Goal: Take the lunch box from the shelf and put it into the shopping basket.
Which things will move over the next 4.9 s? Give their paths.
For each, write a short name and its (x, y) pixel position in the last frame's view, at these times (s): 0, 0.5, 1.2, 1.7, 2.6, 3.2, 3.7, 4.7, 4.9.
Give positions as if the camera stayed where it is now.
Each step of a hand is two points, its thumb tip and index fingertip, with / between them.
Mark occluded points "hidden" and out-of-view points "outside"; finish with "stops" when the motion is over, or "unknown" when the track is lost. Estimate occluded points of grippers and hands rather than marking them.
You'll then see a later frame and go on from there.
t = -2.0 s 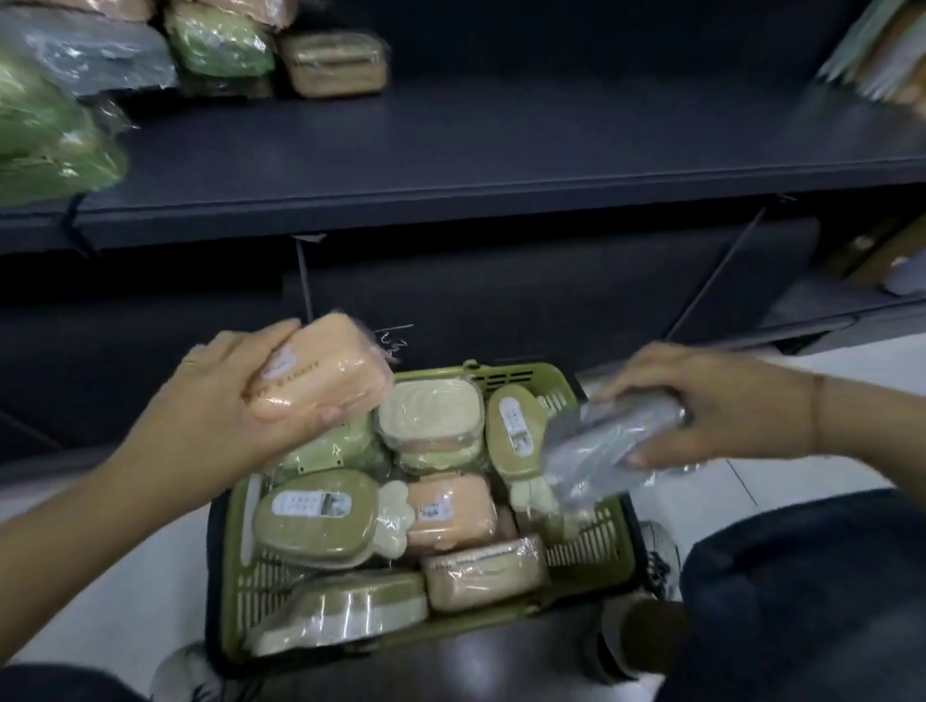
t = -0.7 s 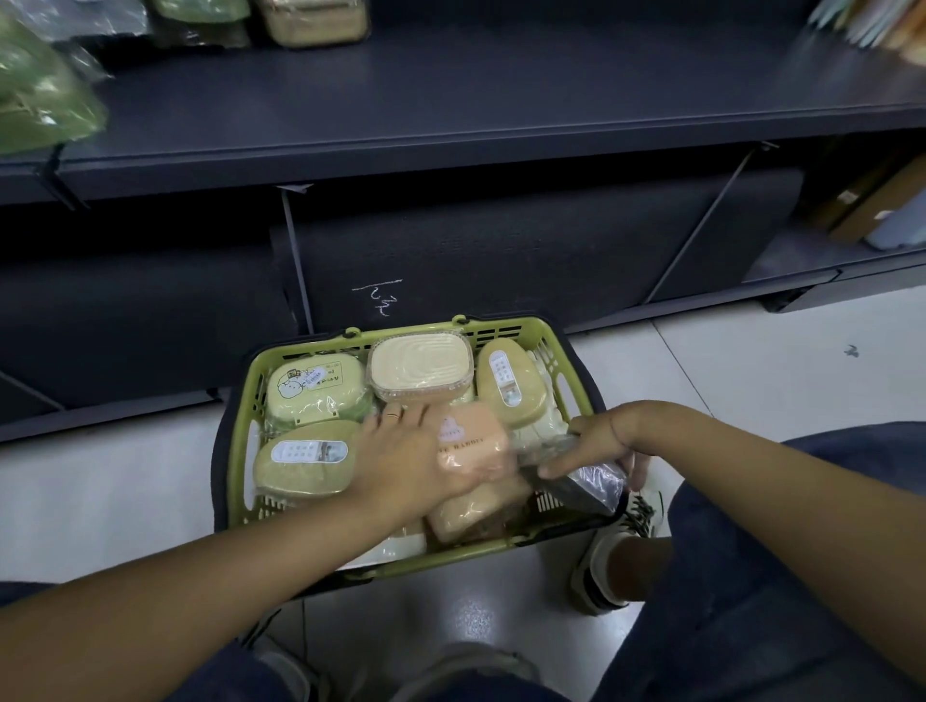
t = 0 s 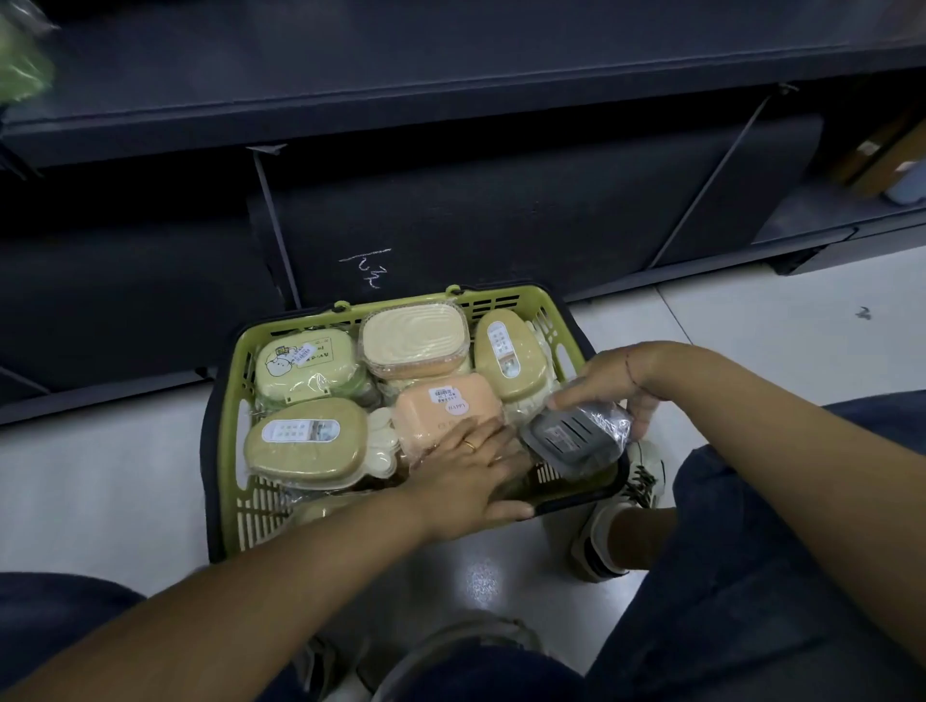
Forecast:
gray rectangular lunch box: (576, 439) (553, 468) (545, 445) (557, 437) (549, 477) stops
tan lunch box with cream lid: (473, 487) (472, 495) (473, 498) (472, 495) (461, 481) (453, 481) stops
peach lunch box with rabbit print: outside outside outside outside outside outside outside outside (225, 163)
tan lunch box with cream lid: outside outside outside outside outside outside outside (409, 43) (493, 144)
left hand: (534, 514)/(533, 445) (462, 557)/(466, 503) (456, 543)/(467, 491) (454, 540)/(450, 493) (459, 540)/(443, 474) (413, 296)/(393, 287) outside outside (295, 254)/(221, 141)
right hand: (545, 413)/(572, 411) (509, 447)/(545, 423) (561, 464)/(527, 425) (584, 434)/(524, 408) (552, 488)/(543, 466) (418, 231)/(417, 218) outside (411, 73)/(426, 13) (494, 205)/(501, 126)

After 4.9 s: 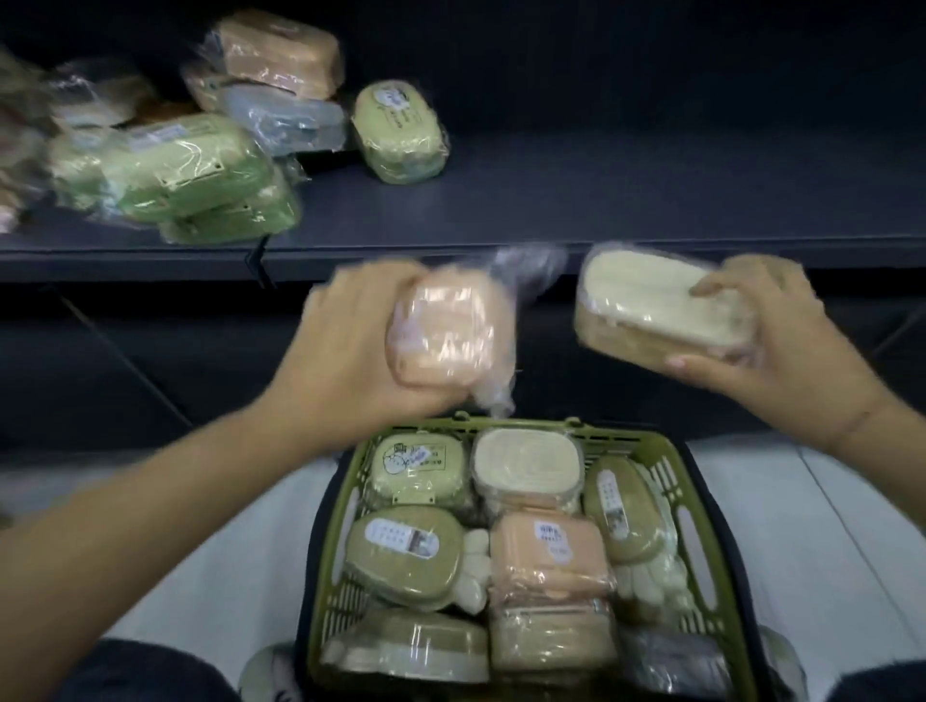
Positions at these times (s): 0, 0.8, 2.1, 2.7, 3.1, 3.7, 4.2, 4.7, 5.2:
peach lunch box with rabbit print: (450, 329) (427, 464) (415, 453) stops
tan lunch box with cream lid: (663, 311) (623, 472) (627, 460) stops
light green cartoon lunch box: (181, 162) (181, 162) (218, 157) (418, 466) (411, 556) (415, 550) hidden hidden hidden
light green cartoon lunch box: (398, 130) (398, 130) (378, 120) (565, 378) (546, 528) (520, 533) hidden hidden hidden
light green cartoon lunch box: (236, 211) (236, 211) (236, 211) (236, 211) (236, 211) (236, 211) (230, 189) (230, 202) (226, 213)
gray rectangular lunch box: (285, 119) (285, 119) (285, 119) (285, 119) (285, 119) (285, 119) (285, 119) (268, 122) (267, 140)
left hand: (477, 401)/(434, 295) (429, 482)/(430, 426) (244, 184)/(201, 103) (417, 553)/(424, 392) (428, 604)/(439, 491) (424, 575)/(443, 497) (251, 198)/(211, 149) (242, 229)/(208, 161) (242, 241)/(207, 175)
right hand: (664, 374)/(680, 304) (603, 521)/(627, 461) (373, 149)/(416, 91) (589, 468)/(597, 326) (575, 576)/(546, 476) (527, 559)/(515, 490) (296, 167)/(317, 109) (274, 163)/(280, 89) (284, 186)/(307, 129)

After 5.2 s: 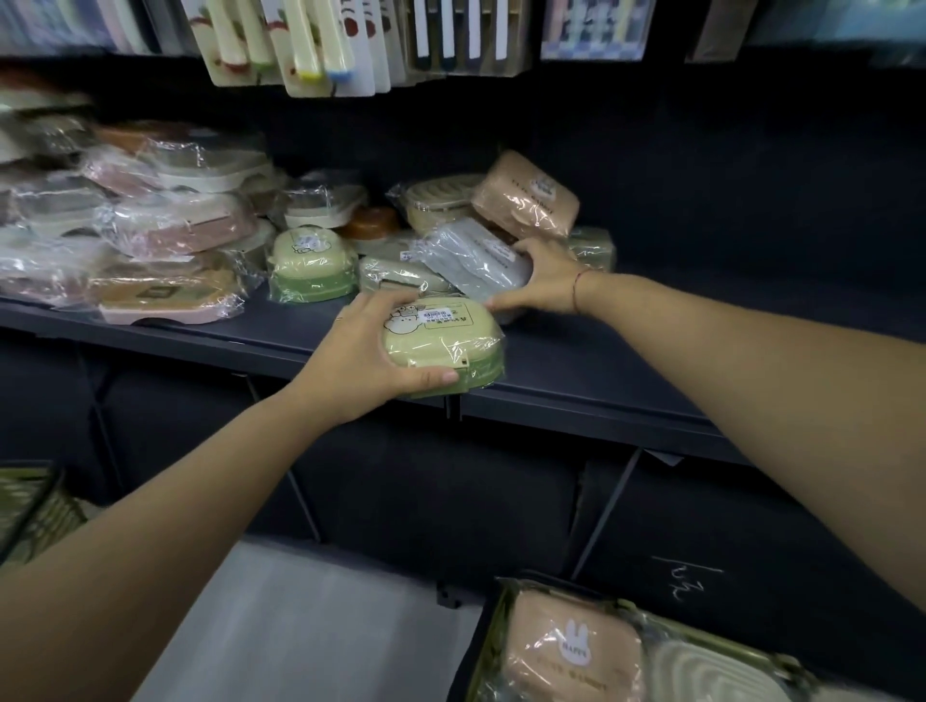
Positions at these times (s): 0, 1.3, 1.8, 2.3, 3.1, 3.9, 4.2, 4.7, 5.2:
light green cartoon lunch box: (443, 343) outside outside outside outside stops
gray rectangular lunch box: (473, 261) outside outside outside outside stops
peach rectangular lunch box: (525, 198) (525, 198) (525, 198) (525, 198) (525, 198) (548, 272) (625, 338) outside (748, 670)
sage green rectangular lunch box: (401, 271) (401, 271) (401, 271) (401, 271) (401, 271) (443, 287) (473, 320) (610, 626) (586, 648)
left hand: (457, 379)/(423, 295) outside outside outside (717, 601)/(677, 517) (470, 303)/(424, 257) (502, 356)/(441, 289) outside/(597, 562) outside/(581, 571)
right hand: (481, 308)/(507, 251) outside outside outside (891, 616)/(845, 569) (541, 296)/(569, 235) (623, 371)/(651, 294) outside/(860, 629) (742, 652)/(746, 603)

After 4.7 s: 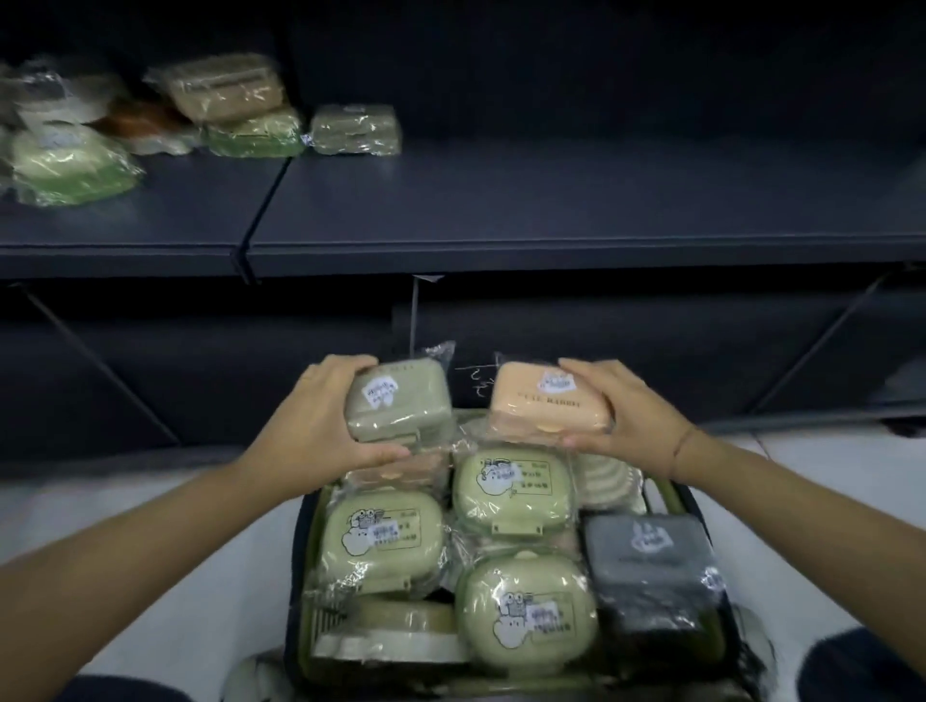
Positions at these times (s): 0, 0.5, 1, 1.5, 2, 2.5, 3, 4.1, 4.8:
peach rectangular lunch box: (550, 402) (517, 419) stops
sage green rectangular lunch box: (399, 402) (407, 438) (411, 442) (412, 441) (405, 452) stops
sage green rectangular lunch box: (354, 130) (354, 130) (354, 130) (354, 130) (354, 130) (342, 129) (389, 167) (603, 442) hidden
left hand: (413, 461)/(382, 360) (412, 481)/(393, 386) (415, 479)/(402, 388) (420, 472)/(400, 389) (340, 213)/(318, 176) (305, 215)/(293, 185) (308, 220)/(293, 188) (296, 230)/(276, 197) (290, 229)/(275, 197)
right hand: (559, 444)/(558, 358) (509, 406)/(520, 381) (506, 420)/(513, 390) (516, 451)/(518, 406) (415, 196)/(418, 190) (335, 151)/(345, 93) (389, 183)/(397, 147) (566, 451)/(628, 438) (517, 363)/(580, 363)

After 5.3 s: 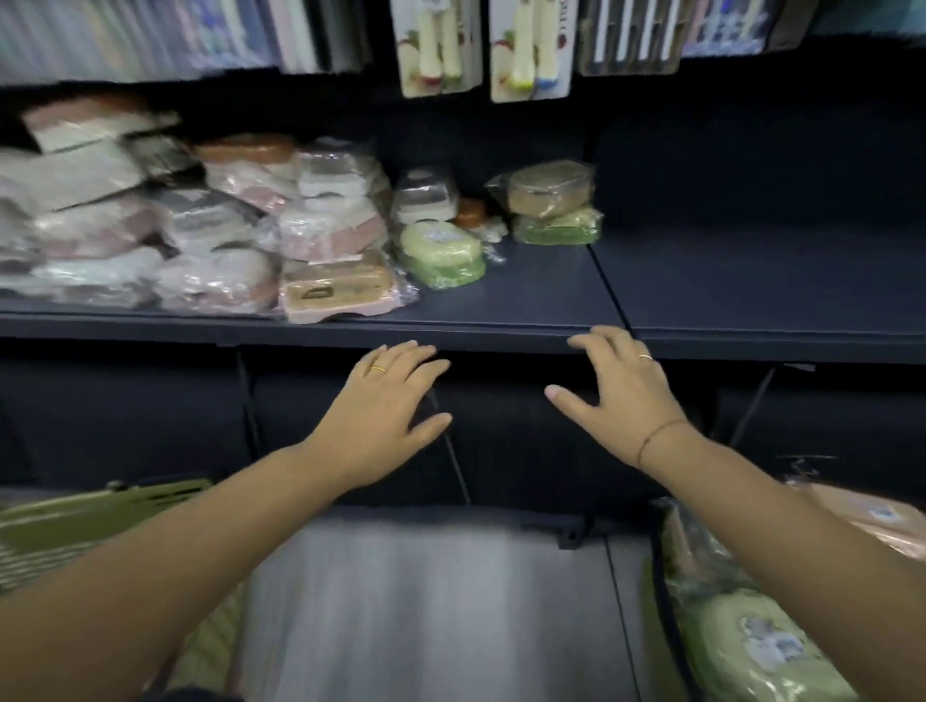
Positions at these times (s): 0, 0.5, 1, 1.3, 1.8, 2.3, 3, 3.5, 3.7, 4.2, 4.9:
pale pink cartoon lunch box: (217, 281) (217, 281) (217, 281) (237, 280) (241, 287) (245, 305) (62, 422) outside (102, 603) (157, 630) (120, 633)
amber lunch box with pink base: (340, 288) (340, 288) (340, 288) (337, 288) (330, 290) (356, 290) (159, 398) (128, 589) (193, 575) (176, 616) (192, 594)
left hand: (447, 415)/(438, 368) (216, 439)/(227, 385) (242, 328)/(213, 271) (255, 272)/(237, 231) (244, 312)/(259, 238) (256, 318)/(243, 265) (20, 460)/(33, 369) outside (68, 630)/(72, 552) (125, 653)/(139, 577) (67, 640)/(98, 599)
right hand: (549, 385)/(569, 338) (345, 339)/(375, 279) (348, 329)/(377, 258) (316, 293)/(359, 232) (298, 299)/(348, 238) (314, 290)/(386, 257) (85, 424)/(187, 346) (79, 617)/(165, 538) (152, 590)/(227, 526) (134, 635)/(204, 565) (178, 605)/(233, 556)

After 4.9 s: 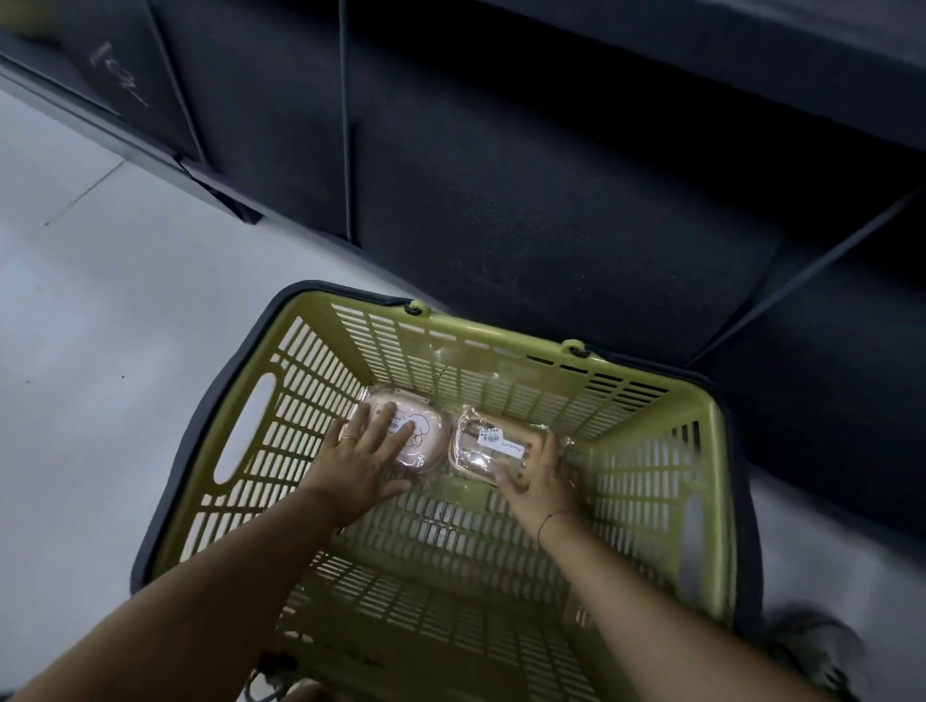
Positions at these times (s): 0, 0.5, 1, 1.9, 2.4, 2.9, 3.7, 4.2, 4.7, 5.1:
light green cartoon lunch box: outside outside outside outside hidden (403, 477) (375, 505) (377, 509) (377, 514) outside
tan lunch box with cream lid: outside outside outside outside hidden (530, 539) (472, 544) (484, 538) (483, 538) outside
left hand: (413, 478)/(411, 414) (899, 413)/(798, 374) outside outside unknown
right hand: (493, 465)/(544, 427) (916, 394)/(879, 354) unknown

